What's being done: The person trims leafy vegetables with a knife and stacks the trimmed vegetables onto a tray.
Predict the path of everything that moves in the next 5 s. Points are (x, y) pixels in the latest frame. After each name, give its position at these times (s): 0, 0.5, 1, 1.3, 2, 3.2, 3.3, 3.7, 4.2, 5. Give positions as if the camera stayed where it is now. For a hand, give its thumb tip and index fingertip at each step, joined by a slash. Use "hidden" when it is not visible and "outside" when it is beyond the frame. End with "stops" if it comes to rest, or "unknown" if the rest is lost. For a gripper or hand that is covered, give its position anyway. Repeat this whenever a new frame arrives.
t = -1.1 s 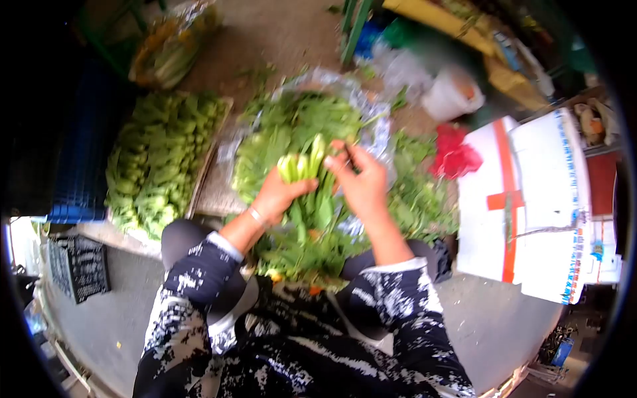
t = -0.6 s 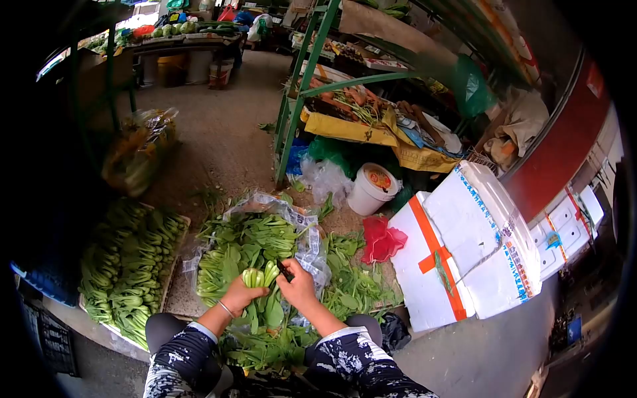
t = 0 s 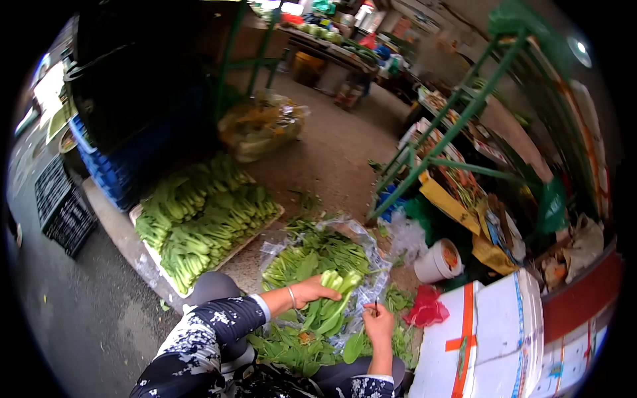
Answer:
bunch of bok choy: (336, 291) (323, 311) (298, 316) (292, 305) (287, 299) (221, 215) (229, 210) stops
small dark knife: (375, 308) (367, 315) (361, 319) (331, 315) (354, 310) hidden hidden hidden hidden hidden
left hand: (340, 298)/(344, 288) (326, 327)/(335, 314) (299, 327)/(300, 312) (301, 320)/(297, 307) (298, 317)/(297, 303) (220, 221)/(238, 204) (215, 222)/(235, 209) (216, 252)/(226, 231) (208, 251)/(204, 234) (432, 270)/(448, 163)
right hand: (367, 314)/(367, 307) (347, 312)/(351, 306) (341, 318)/(345, 315) (318, 318)/(328, 311) (338, 316)/(348, 309) (318, 339)/(319, 337) (313, 342)/(314, 340) (317, 340)/(317, 336) (329, 337)/(330, 340) (397, 349)/(399, 349)

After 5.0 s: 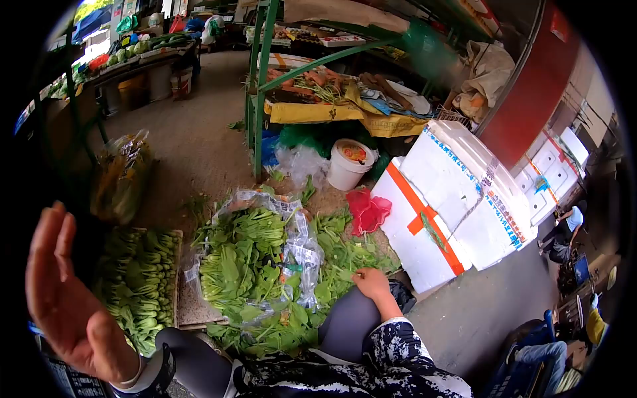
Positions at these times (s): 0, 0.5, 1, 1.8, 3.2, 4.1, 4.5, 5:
right hand: (354, 276)/(359, 273) (352, 276)/(357, 272) (353, 277)/(357, 272) (351, 275)/(355, 272) (344, 274)/(348, 269) (337, 271)/(341, 267) (339, 273)/(342, 268) (350, 268)/(353, 266)

